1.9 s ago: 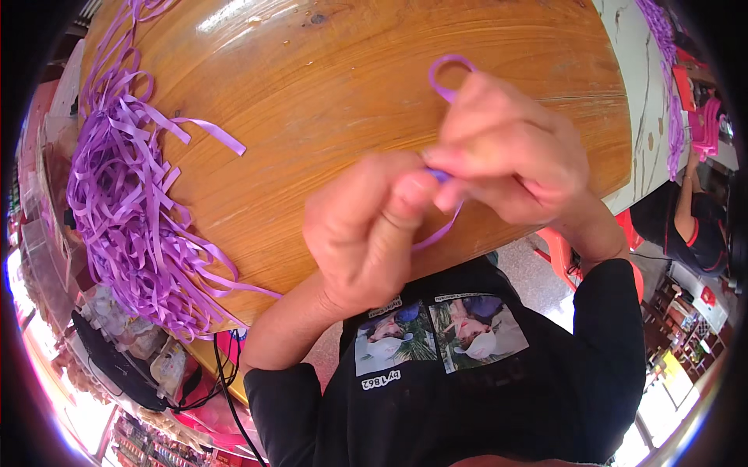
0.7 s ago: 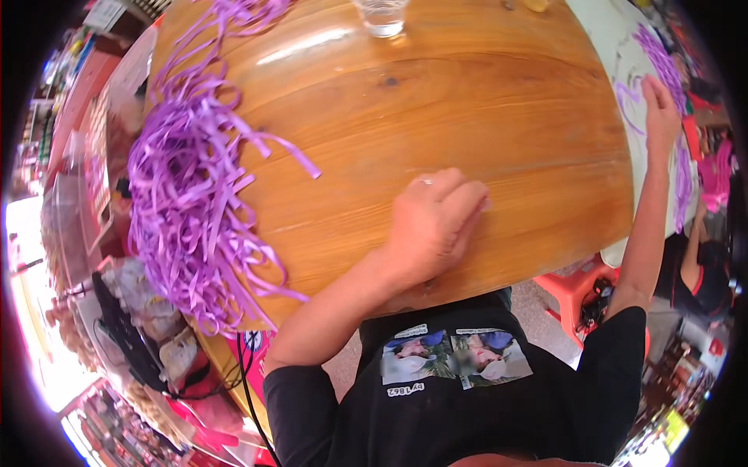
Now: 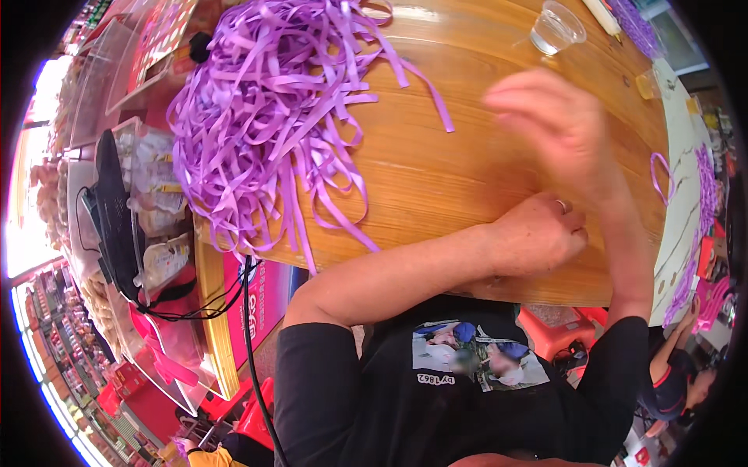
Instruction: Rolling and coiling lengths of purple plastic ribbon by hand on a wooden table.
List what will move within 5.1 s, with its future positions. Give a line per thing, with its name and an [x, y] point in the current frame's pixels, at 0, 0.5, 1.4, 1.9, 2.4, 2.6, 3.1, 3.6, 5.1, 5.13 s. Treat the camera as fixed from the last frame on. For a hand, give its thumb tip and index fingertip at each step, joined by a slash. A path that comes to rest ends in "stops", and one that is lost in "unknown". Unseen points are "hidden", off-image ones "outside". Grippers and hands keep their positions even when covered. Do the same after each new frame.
purple ribbon lanyard: hidden hidden [467, 174] [498, 186] [573, 209] [564, 198] [556, 178] [577, 193] [570, 202] [571, 202]
left hand: [566, 248]/[567, 237] [589, 231]/[603, 218] [618, 212]/[653, 160] [602, 199]/[601, 192] [584, 165]/[588, 162] [568, 158]/[569, 156] [568, 155]/[566, 153] [580, 161]/[580, 153] [589, 185]/[583, 179] [592, 186]/[585, 180]
right hand: [514, 119]/[502, 105] [318, 126]/[318, 120] [686, 184]/[684, 166] [634, 223]/[636, 211] [598, 195]/[605, 188] [592, 191]/[595, 177] [590, 185]/[590, 176] [609, 188]/[601, 163] [597, 185]/[601, 173] [601, 180]/[602, 171]

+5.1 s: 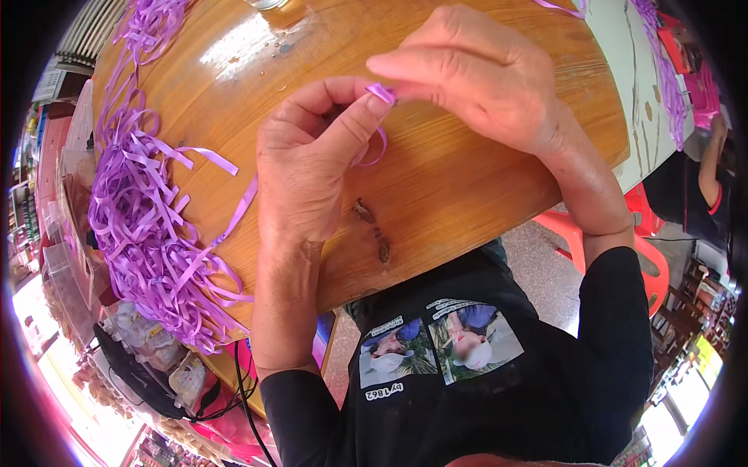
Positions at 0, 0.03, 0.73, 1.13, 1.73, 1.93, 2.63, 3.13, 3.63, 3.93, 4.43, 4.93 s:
purple ribbon lanyard: [380, 134] [382, 133] [381, 92] [379, 92] [376, 87] [377, 88] [391, 104] [353, 133] [344, 131] [342, 132] [360, 124] [363, 148]
left hand: [379, 96]/[379, 92] [382, 94]/[381, 91] [376, 96]/[371, 83] [364, 98]/[367, 82] [372, 102]/[368, 86] [376, 103]/[371, 87] [404, 115]/[400, 96] [395, 110]/[390, 96] [384, 102]/[382, 95] [384, 106]/[381, 99] [344, 104]/[335, 92] [376, 113]/[371, 108]
right hand: [417, 77]/[392, 64] [418, 65]/[398, 57] [406, 82]/[400, 82] [406, 87]/[395, 69] [412, 92]/[395, 75] [413, 93]/[396, 77] [442, 94]/[433, 88] [440, 89]/[435, 82] [417, 94]/[398, 53] [426, 127]/[394, 77] [451, 86]/[419, 36] [412, 129]/[405, 98]

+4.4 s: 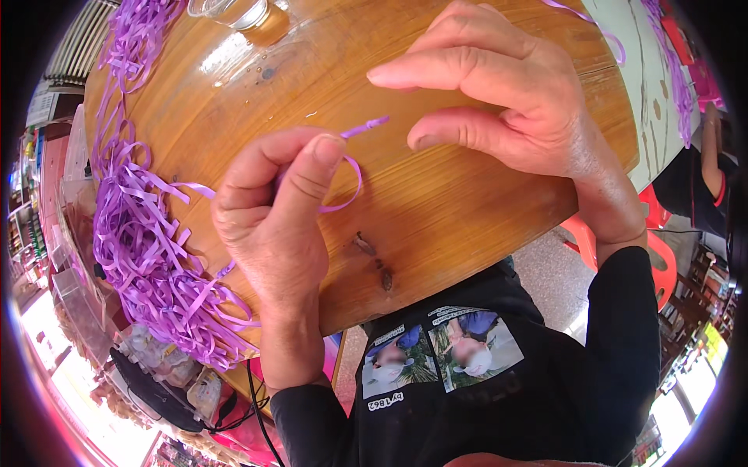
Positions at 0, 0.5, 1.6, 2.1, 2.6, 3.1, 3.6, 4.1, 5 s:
purple ribbon lanyard: [348, 169] [354, 192] [396, 146] [369, 192] [310, 134] [267, 172] [308, 171] [321, 173] [329, 164]
left hand: [329, 148]/[318, 134] [366, 153]/[360, 147] [84, 263]/[91, 249] [208, 164]/[154, 143] [275, 160]/[283, 160] [373, 130]/[368, 102] [353, 137]/[349, 136] [369, 145]/[364, 140] [365, 137]/[357, 118]
right hand: [447, 125]/[407, 69] [407, 162]/[397, 132] [421, 132]/[403, 127] [429, 89]/[396, 81] [439, 79]/[421, 64] [410, 108]/[386, 84] [416, 121]/[390, 86] [424, 130]/[391, 106] [402, 124]/[364, 106]

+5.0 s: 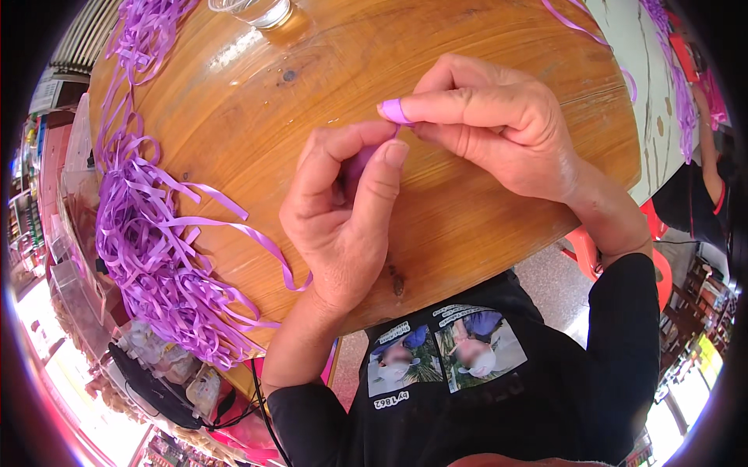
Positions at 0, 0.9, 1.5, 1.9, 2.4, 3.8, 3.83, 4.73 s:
purple ribbon lanyard: [354, 173] [380, 160] [394, 151] [382, 150] [408, 143] [397, 157] [396, 157] [404, 168]
left hand: [390, 148]/[384, 129] [402, 156]/[401, 137] [407, 153]/[400, 134] [399, 146]/[391, 132] [398, 158]/[403, 137] [413, 167]/[408, 141] [412, 167]/[407, 141] [396, 179]/[393, 169]
right hand: [427, 138]/[394, 119] [434, 154]/[404, 132] [456, 141]/[436, 109] [448, 140]/[443, 116] [427, 137]/[428, 136] [445, 142]/[441, 134] [446, 142]/[441, 133] [450, 177]/[442, 145]

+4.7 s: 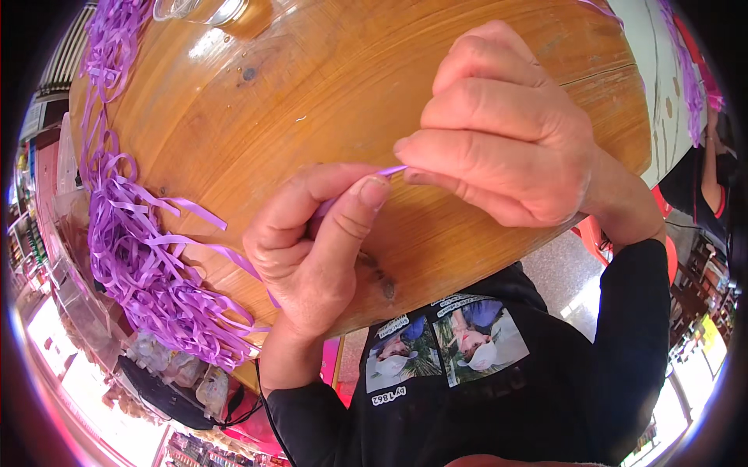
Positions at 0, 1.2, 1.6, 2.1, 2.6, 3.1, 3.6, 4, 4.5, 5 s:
purple ribbon lanyard: [380, 174] [375, 175] [329, 113] [346, 193] [368, 185] [347, 71] [302, 95] [323, 110] [296, 161] [289, 107]
left hand: [372, 186]/[368, 175] [348, 181]/[340, 171] [284, 179]/[284, 154] [358, 210]/[355, 196] [297, 224]/[302, 212] [121, 302]/[126, 289] [106, 298]/[115, 297] [128, 250]/[159, 217] [224, 247]/[258, 222] [286, 279]/[311, 246]
right hand: [436, 180]/[423, 145] [444, 185]/[427, 143] outside [417, 178]/[350, 87] [483, 170]/[470, 149] [649, 22]/[641, 5] [646, 14]/outside unknown

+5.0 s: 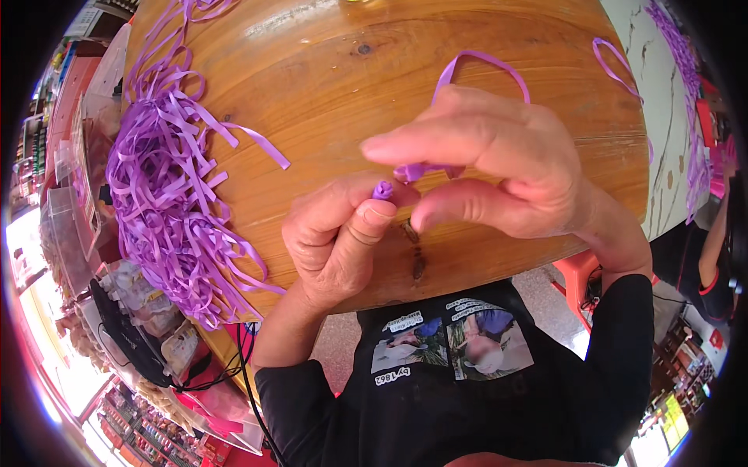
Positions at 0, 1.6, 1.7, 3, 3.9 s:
left hand: [378, 205]/[397, 190] [415, 195]/[400, 151] [413, 196]/[399, 152] [388, 177]/[388, 165] [409, 190]/[399, 158]
right hand: [421, 210]/[379, 147] [421, 182]/[428, 161] [419, 183]/[427, 163] [426, 167]/[411, 143] [429, 183]/[415, 162]

